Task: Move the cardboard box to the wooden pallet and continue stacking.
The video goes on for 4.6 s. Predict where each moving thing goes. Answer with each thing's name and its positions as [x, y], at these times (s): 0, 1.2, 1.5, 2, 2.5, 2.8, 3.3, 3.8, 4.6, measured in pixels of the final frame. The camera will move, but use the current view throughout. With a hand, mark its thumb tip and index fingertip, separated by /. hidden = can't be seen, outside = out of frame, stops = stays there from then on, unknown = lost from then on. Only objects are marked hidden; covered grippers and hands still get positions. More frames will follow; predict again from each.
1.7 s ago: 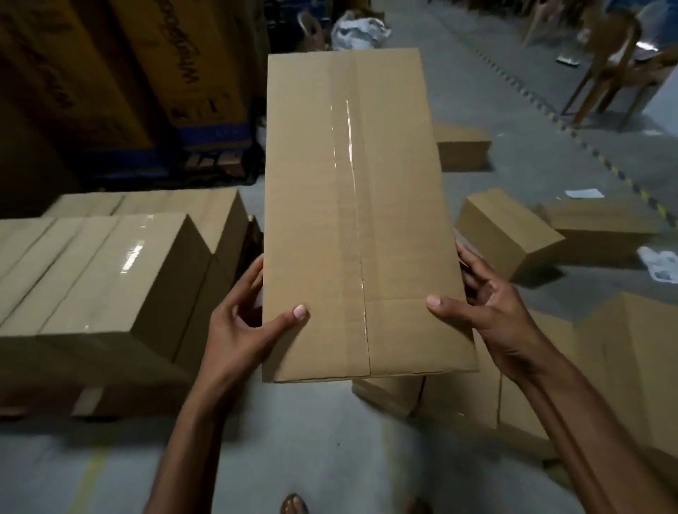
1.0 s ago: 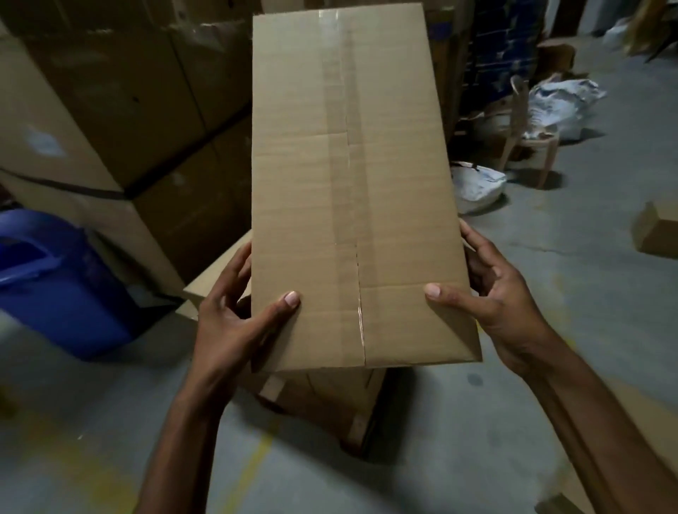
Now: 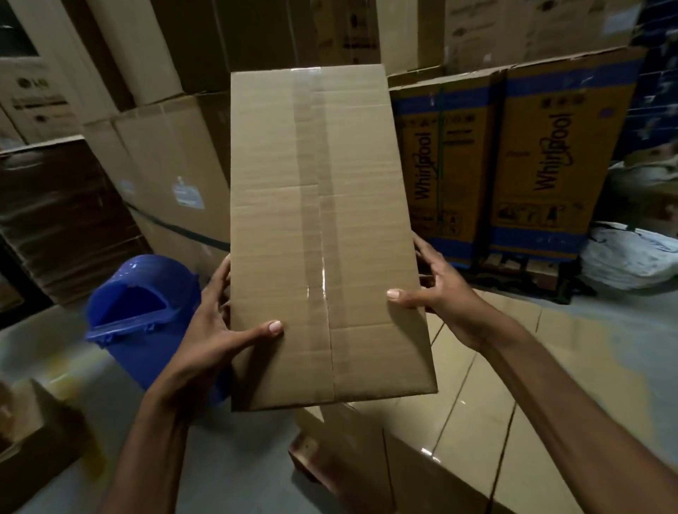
taped brown cardboard box: [323, 238] [301, 249] [302, 278] [315, 320] [334, 334] [335, 334] [330, 327] stops
left hand: [275, 330]/[234, 254] [255, 236]/[254, 220] [255, 259]/[260, 243] [283, 289]/[286, 296] [303, 311]/[305, 310] [303, 320]/[305, 315] [293, 331]/[297, 322] [284, 333]/[289, 325] [283, 334]/[287, 325]
right hand: [380, 301]/[398, 230] [300, 257]/[321, 230] [295, 262]/[315, 260] [321, 299]/[332, 301] [336, 328]/[349, 330] [332, 331]/[341, 332] [291, 369]/[322, 351] [304, 387]/[327, 357] [306, 386]/[327, 358]

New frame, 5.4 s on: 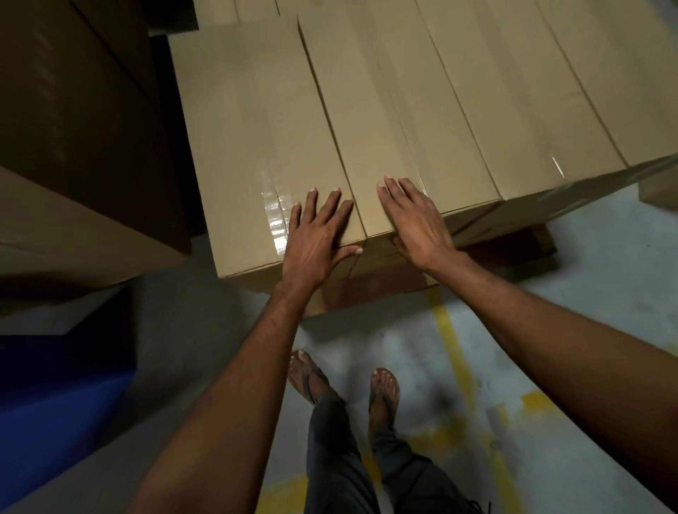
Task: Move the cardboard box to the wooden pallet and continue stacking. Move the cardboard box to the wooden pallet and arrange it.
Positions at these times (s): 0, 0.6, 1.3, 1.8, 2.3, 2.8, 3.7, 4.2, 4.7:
taped brown cardboard box: [265, 148] [264, 148] [256, 150] stops
left hand: [362, 248]/[344, 202] [355, 253]/[347, 200] [373, 245]/[365, 213] [468, 232]/[468, 195] [508, 217]/[512, 192] outside outside outside outside
right hand: [403, 234]/[382, 183] [416, 243]/[393, 190] [454, 261]/[438, 203] [517, 237]/[520, 187] [594, 234]/[587, 179] outside outside outside outside

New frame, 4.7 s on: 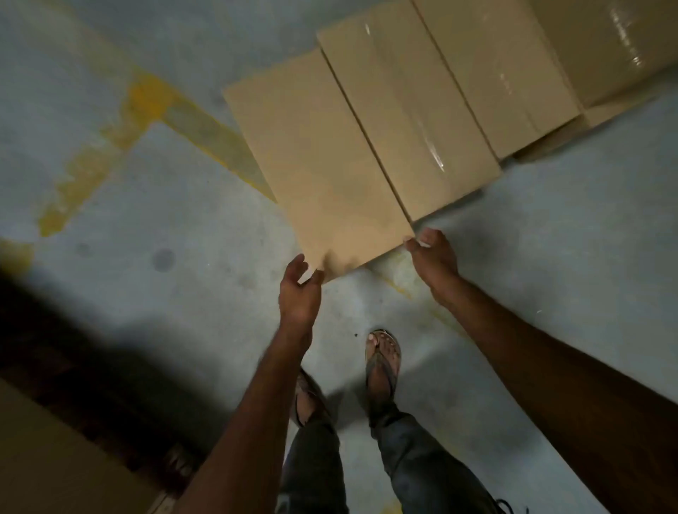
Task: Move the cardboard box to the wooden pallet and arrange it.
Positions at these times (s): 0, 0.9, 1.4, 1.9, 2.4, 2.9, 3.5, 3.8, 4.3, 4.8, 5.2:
taped brown cardboard box: [318, 170] [323, 168] [318, 140] [318, 113] [270, 113] [9, 62] hidden hidden hidden hidden hidden
left hand: [323, 270]/[308, 257] [231, 169]/[247, 168] [229, 171]/[248, 192] [240, 142]/[281, 165] [139, 113]/[198, 169] outside unknown
right hand: [405, 237]/[421, 231] [368, 163]/[408, 125] [324, 50]/[338, 12] outside/[214, 1] outside outside unknown

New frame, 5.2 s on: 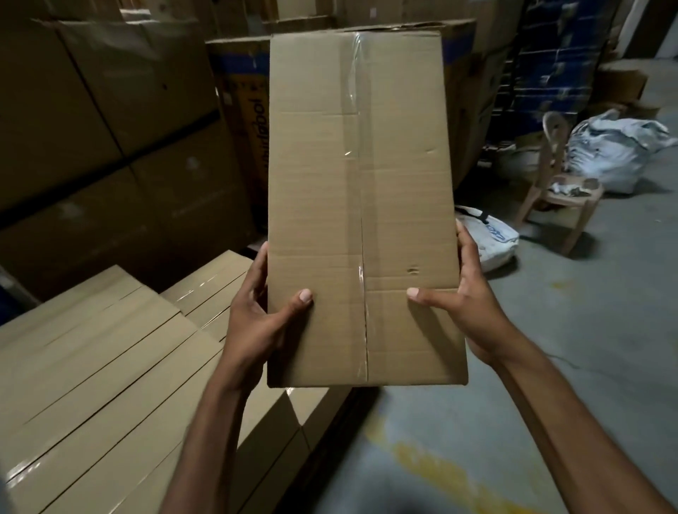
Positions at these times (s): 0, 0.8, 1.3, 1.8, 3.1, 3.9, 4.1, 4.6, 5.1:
taped brown cardboard box: [362, 212] [370, 187] [400, 191] [371, 184] [375, 175] [358, 195] [351, 210] [337, 262] [322, 294]
left hand: [312, 297]/[272, 243] [333, 185]/[328, 167] [363, 176]/[355, 180] [341, 159]/[335, 175] [346, 159]/[347, 169] [363, 195]/[358, 204] [360, 212]/[361, 223] [357, 265]/[356, 284] [344, 294]/[343, 313]
right hand: [408, 296]/[449, 221] [400, 184]/[416, 159] [411, 161]/[413, 163] [375, 154]/[377, 159] [352, 141]/[353, 146] [345, 175]/[339, 177] [342, 191]/[329, 195] [329, 243]/[313, 247] [313, 274]/[295, 281]

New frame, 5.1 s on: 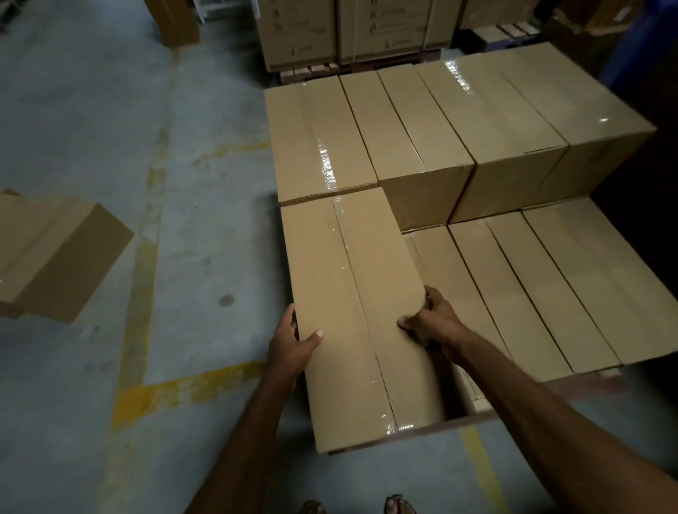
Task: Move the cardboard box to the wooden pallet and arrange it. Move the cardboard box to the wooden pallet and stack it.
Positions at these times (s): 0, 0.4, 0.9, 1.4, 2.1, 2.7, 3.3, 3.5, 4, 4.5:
taped brown cardboard box: [360, 316] [357, 309] [357, 294] [355, 285] [354, 282] [367, 294] stops
left hand: [321, 335]/[295, 307] [320, 328]/[292, 303] [317, 329]/[308, 322] [312, 327]/[306, 321] [311, 326]/[301, 315] [305, 376]/[299, 362] outside outside outside outside
right hand: [403, 322]/[415, 290] [402, 316]/[410, 283] [395, 316]/[413, 308] [394, 312]/[414, 316] [395, 313]/[413, 319] [414, 356]/[428, 330] outside outside outside outside

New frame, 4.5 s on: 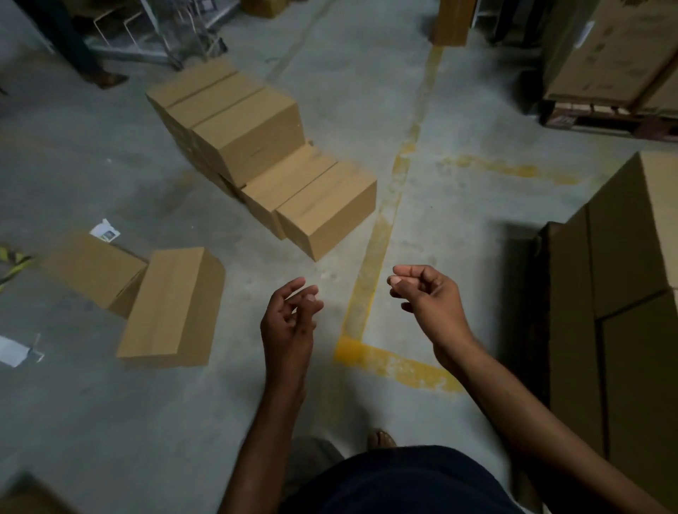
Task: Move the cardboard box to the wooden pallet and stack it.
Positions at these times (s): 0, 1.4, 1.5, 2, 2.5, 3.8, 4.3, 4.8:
taped brown cardboard box: [329, 208] [329, 208] [329, 208] [337, 208] [347, 215] [365, 133] [393, 187] [497, 476]
left hand: [308, 294]/[305, 281] [275, 165]/[276, 158] [281, 170]/[283, 165] [296, 193]/[296, 188] [319, 187]/[317, 184] [304, 90]/[315, 90] [292, 123]/[319, 94] [359, 333]/[443, 275]
right hand: [395, 282]/[395, 273] [311, 163]/[316, 164] [316, 172]/[323, 174] [327, 203]/[343, 204] [340, 217]/[344, 214] [318, 110]/[363, 91] [295, 185]/[355, 177] outside

